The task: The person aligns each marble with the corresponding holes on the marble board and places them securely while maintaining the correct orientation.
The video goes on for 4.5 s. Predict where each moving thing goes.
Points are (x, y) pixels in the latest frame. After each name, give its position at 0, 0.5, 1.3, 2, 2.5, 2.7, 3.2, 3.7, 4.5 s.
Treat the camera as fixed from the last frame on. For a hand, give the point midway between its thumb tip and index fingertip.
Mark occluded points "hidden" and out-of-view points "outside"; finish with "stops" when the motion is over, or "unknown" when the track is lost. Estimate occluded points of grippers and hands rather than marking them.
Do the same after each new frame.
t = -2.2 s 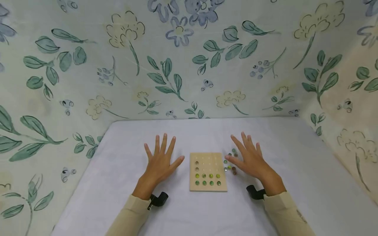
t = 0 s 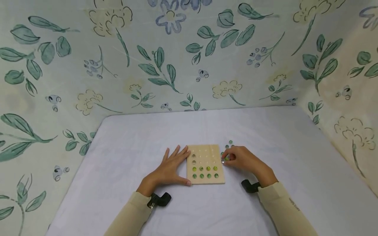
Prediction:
clear glass marble: (223, 161) (224, 161) (222, 159) (209, 151) (199, 151) (198, 149) (195, 149) stops
right hand: (226, 163) (226, 163) (225, 162) (212, 153) (202, 152) (201, 151) (198, 150) stops

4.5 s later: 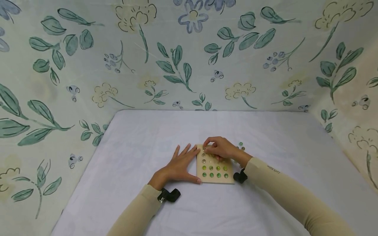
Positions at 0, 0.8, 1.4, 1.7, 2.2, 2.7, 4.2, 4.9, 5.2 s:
right hand: (207, 150) (209, 146) (221, 145) (227, 148) (238, 155) (244, 160) (246, 167) stops

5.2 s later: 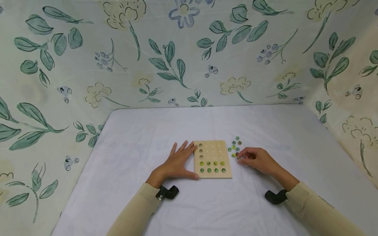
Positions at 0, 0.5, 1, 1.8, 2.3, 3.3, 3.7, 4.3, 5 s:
amber brown glass marble: (239, 157) (234, 154) (222, 153) (209, 152) (208, 155) stops
right hand: (242, 160) (236, 156) (225, 155) (211, 154) (211, 155) (211, 157) (211, 156) (212, 155) (223, 145)

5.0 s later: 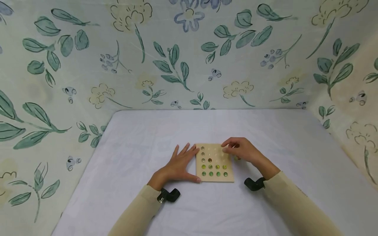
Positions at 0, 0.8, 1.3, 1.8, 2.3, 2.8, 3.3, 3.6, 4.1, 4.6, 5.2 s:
dark green-brown glass marble: (242, 146) (242, 146) (242, 146) (242, 146) (242, 146) (242, 146) (242, 146) (241, 146) (241, 147) (236, 148) (228, 151)
right hand: (226, 149) (239, 143) (244, 143) (246, 145) (246, 147) (245, 148) (245, 147) (245, 147) (244, 147) (239, 149) (232, 153)

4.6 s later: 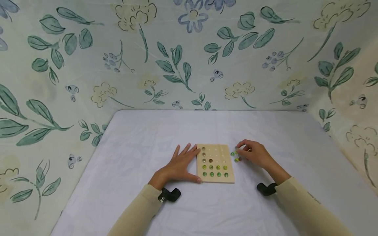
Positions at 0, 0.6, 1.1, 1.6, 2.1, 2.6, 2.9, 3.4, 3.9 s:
dark green-brown glass marble: (237, 149) (230, 151) (224, 154) (220, 157) (218, 159) stops
right hand: (240, 150) (233, 153) (227, 155) (223, 160) stops

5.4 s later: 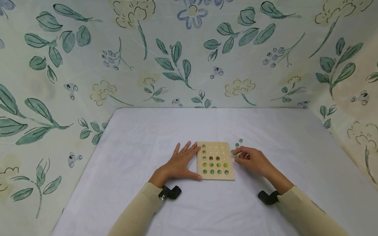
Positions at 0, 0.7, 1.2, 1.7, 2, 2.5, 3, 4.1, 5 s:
dark red glass marble: hidden (240, 157) (241, 156) (242, 158) (242, 158) (242, 157) (239, 156) (226, 158) (225, 158)
right hand: (238, 158) (243, 158) (245, 158) (245, 159) (245, 160) (245, 160) (242, 159) (229, 160) (228, 160)

